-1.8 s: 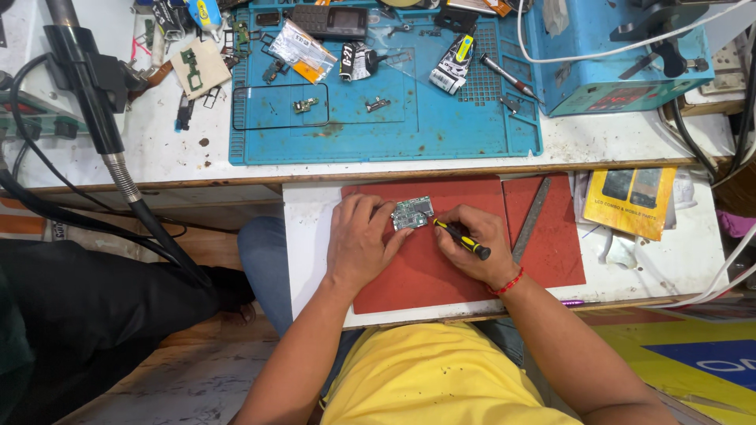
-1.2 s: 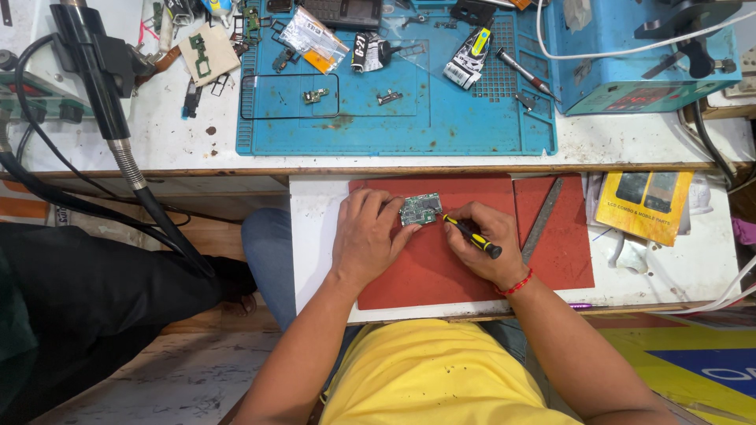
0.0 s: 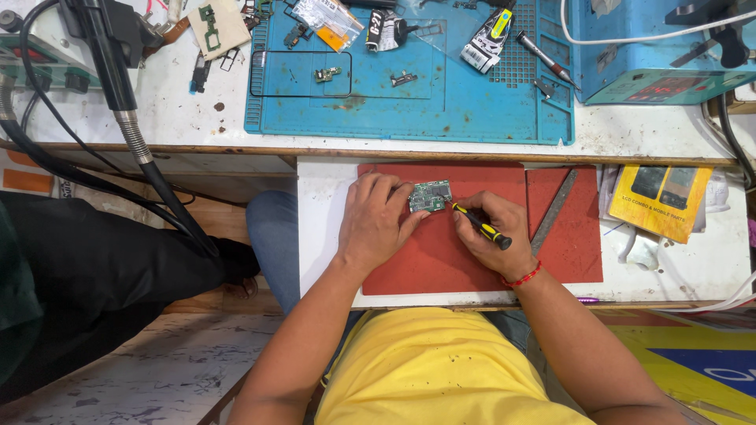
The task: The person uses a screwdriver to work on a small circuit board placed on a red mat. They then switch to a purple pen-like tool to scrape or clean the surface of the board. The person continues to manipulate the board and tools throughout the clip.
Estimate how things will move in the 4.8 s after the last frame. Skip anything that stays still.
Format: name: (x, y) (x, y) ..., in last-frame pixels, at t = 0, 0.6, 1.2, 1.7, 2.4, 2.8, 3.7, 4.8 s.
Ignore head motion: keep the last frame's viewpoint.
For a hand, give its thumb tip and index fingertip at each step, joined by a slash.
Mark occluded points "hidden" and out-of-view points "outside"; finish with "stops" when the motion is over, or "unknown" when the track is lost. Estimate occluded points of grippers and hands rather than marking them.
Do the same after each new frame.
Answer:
yellow and black screwdriver: (481, 224) (486, 225) (496, 209) (498, 207) (500, 202) (500, 208) stops
small green circuit board: (430, 196) (434, 195) (446, 181) (450, 179) stops
left hand: (425, 216)/(411, 185) (429, 216)/(415, 185) (441, 202)/(427, 172) (442, 201)/(430, 170) stops
right hand: (458, 211)/(464, 207) (463, 211)/(469, 207) (472, 198)/(479, 192) (475, 197)/(481, 190) (476, 192)/(482, 186) (476, 194)/(482, 189) stops

